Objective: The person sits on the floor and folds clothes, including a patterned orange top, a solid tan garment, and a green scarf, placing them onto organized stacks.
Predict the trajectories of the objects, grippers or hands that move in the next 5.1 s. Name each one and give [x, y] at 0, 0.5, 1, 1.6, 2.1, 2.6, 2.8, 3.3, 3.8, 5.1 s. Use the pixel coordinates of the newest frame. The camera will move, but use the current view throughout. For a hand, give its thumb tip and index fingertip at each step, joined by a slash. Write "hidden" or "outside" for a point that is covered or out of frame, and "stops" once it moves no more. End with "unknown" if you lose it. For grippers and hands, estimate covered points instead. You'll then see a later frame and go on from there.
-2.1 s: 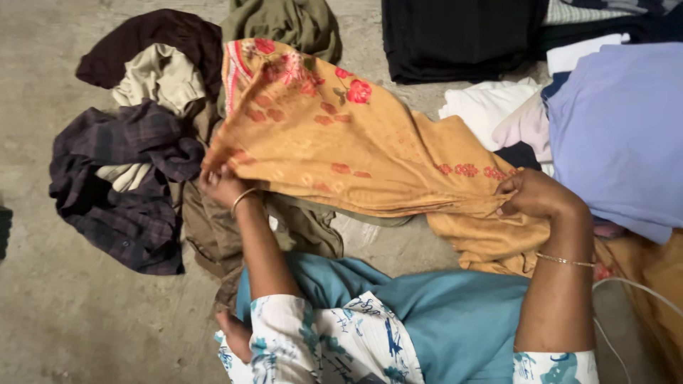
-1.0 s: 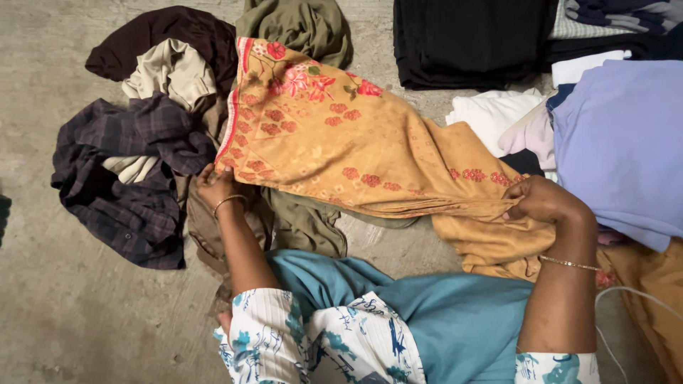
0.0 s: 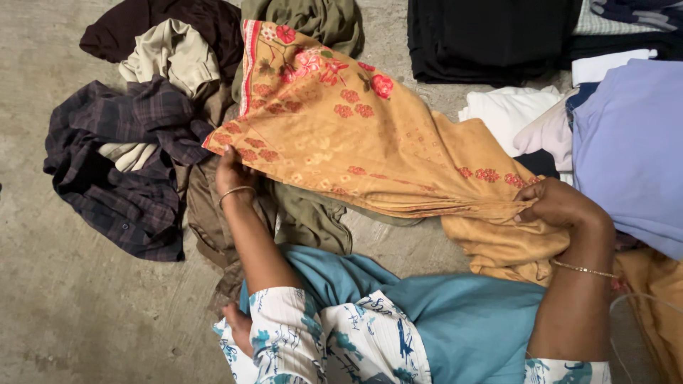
orange floral patterned top: [390, 149] [383, 148] [385, 153] [390, 154] [392, 150] [392, 151] [392, 149] [390, 148] [397, 146] [377, 222]
left hand: [230, 148]/[237, 144] [219, 147]/[224, 146] [197, 106]/[194, 121] [227, 163]/[227, 163] [251, 165]/[246, 165] [259, 164]/[256, 167] [245, 158]/[243, 158] [247, 142]/[249, 146] [260, 157]/[251, 143] [208, 240]/[170, 233]
right hand: [519, 221]/[516, 205] [518, 221]/[516, 205] [516, 221]/[516, 207] [522, 218]/[520, 202] [522, 218]/[522, 200] [522, 219]/[520, 202] [524, 219]/[524, 200] [526, 219]/[525, 199] [525, 216]/[525, 197] [508, 240]/[497, 222]

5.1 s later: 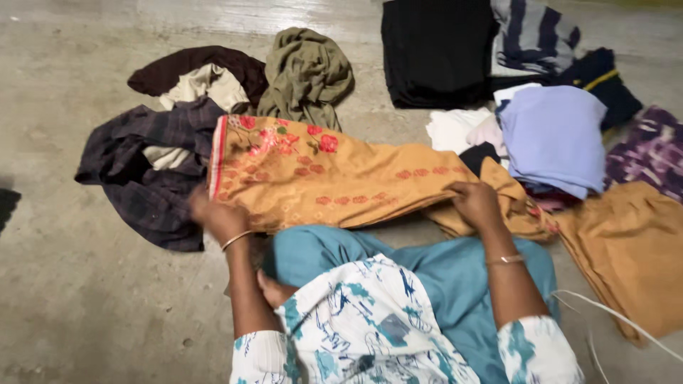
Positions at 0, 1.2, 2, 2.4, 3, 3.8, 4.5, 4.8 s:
orange floral patterned top: [368, 181] [369, 153] [340, 163] [337, 162] [340, 157] outside [381, 155] [380, 157]
left hand: [233, 199]/[206, 186] [361, 167]/[369, 145] [293, 156]/[295, 143] [282, 159]/[281, 145] [279, 160]/[275, 137] [183, 1]/outside [363, 170]/[365, 155] [448, 200]/[455, 178]
right hand: [455, 198]/[446, 186] [426, 190]/[446, 154] [423, 199]/[421, 171] [432, 203]/[421, 197] [513, 162]/[504, 150] outside [565, 173]/[559, 164] [576, 168]/[584, 161]

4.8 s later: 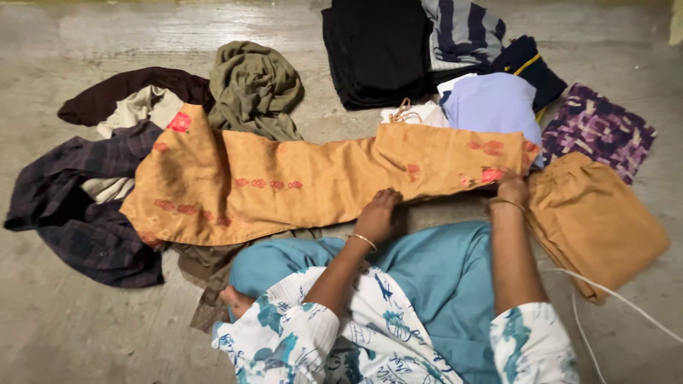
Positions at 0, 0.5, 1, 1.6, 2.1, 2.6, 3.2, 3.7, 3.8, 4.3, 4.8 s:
orange floral patterned top: [326, 181] [321, 189] [322, 188] [319, 186] [326, 186] [330, 182] [284, 183] [292, 185] [292, 183] [300, 178] [300, 183]
left hand: [395, 217]/[398, 195] [390, 221]/[397, 204] [389, 223]/[395, 206] [390, 225]/[395, 204] [403, 210]/[400, 189] [441, 178]/[438, 153] [345, 190]/[351, 194] [368, 196]/[340, 192] [363, 190]/[339, 181] [346, 181]/[325, 175] [373, 189]/[372, 171]
right hand: [502, 171]/[507, 163] [510, 168]/[518, 156] [512, 155]/[529, 156] [507, 140]/[523, 133] [548, 198]/[556, 190] [550, 209]/[548, 197] [443, 131]/[447, 123] [443, 136]/[455, 123] [468, 137]/[475, 128] [445, 149]/[464, 124] [442, 162]/[452, 163]

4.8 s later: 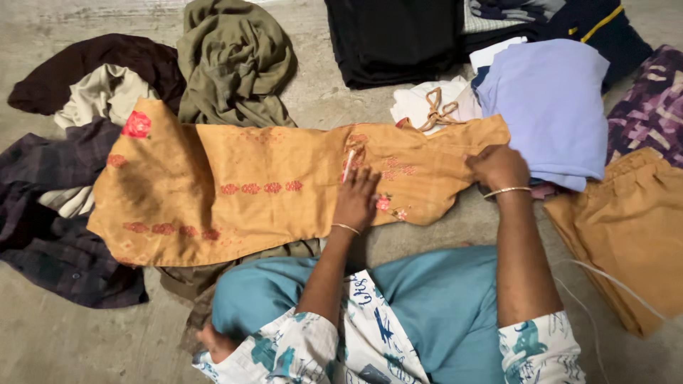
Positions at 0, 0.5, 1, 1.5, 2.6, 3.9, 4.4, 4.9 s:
orange floral patterned top: [288, 183] [275, 185] [275, 185] [265, 186] [279, 183] [246, 190] [242, 192] [248, 188]
small black cloth cap: hidden hidden hidden hidden hidden [300, 177] [297, 184] [333, 152]
left hand: [378, 191]/[378, 169] [344, 173]/[314, 164] [347, 174]/[356, 167] [325, 180]/[317, 163] [355, 194]/[342, 164] [284, 184]/[276, 193] [283, 183]/[274, 190] [274, 184]/[278, 189]
right hand: [469, 156]/[482, 157] [453, 185]/[465, 194] [359, 246]/[360, 203] [437, 169]/[442, 165] [462, 145]/[464, 141] [338, 237]/[335, 231] [314, 224]/[307, 211] [334, 189]/[343, 157]

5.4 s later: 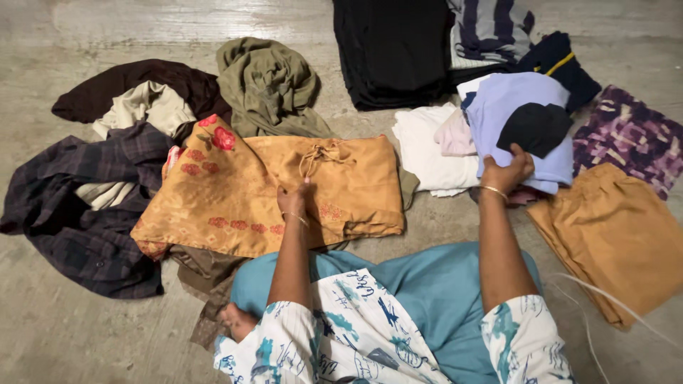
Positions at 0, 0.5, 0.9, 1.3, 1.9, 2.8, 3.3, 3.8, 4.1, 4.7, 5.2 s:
orange floral patterned top: [269, 192] [265, 196] [270, 193] [291, 187] [336, 185] [338, 180] [357, 178] [336, 180] [333, 181] [317, 186] [323, 188]
left hand: [307, 180]/[294, 180] [290, 193]/[276, 196] [312, 186]/[297, 176] [347, 192]/[324, 168] [205, 201]/[178, 199] [205, 174]/[191, 175] [279, 206]/[283, 191] [168, 186]/[167, 193] [193, 226]/[193, 219] [147, 218]/[154, 230] [166, 190]/[149, 196]
right hand: [487, 154]/[516, 143] [407, 188]/[412, 180] [378, 203]/[395, 183] [409, 181]/[399, 148] [468, 181]/[469, 146] [459, 178]/[464, 156] [460, 178]/[466, 158] [463, 180]/[467, 156] [462, 181]/[463, 149] [450, 192]/[454, 147] [451, 185]/[459, 150]

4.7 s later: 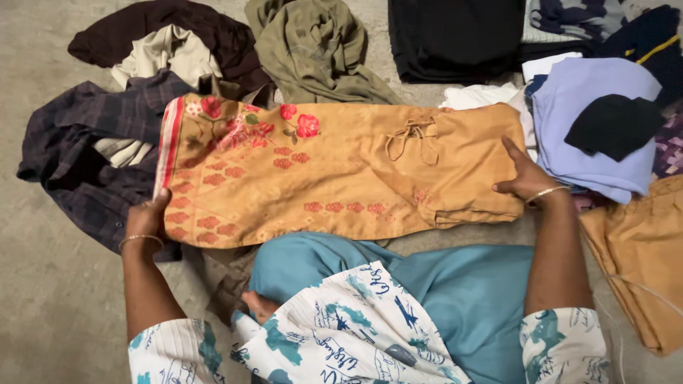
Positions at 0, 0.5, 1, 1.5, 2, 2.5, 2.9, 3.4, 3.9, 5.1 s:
orange floral patterned top: [344, 171] [350, 174] [335, 172] [344, 175] [337, 174] [326, 176] [327, 174] [355, 175] [404, 167] [315, 173]
left hand: [161, 189]/[168, 201] [180, 163]/[161, 168] [383, 180]/[364, 186] [397, 143]/[382, 150] [341, 168]/[323, 155] [404, 198]/[371, 147] [394, 182]/[354, 153] [396, 181]/[368, 156] [403, 183]/[398, 170] [254, 169]/[213, 167]
right hand: [493, 190]/[505, 138] [494, 180]/[509, 140] [503, 154]/[516, 138] [381, 263]/[367, 219] [415, 219]/[417, 207] [451, 168]/[473, 147] [467, 169]/[469, 164] [501, 153]/[518, 123] [530, 169]/[538, 117] [384, 181]/[395, 164]

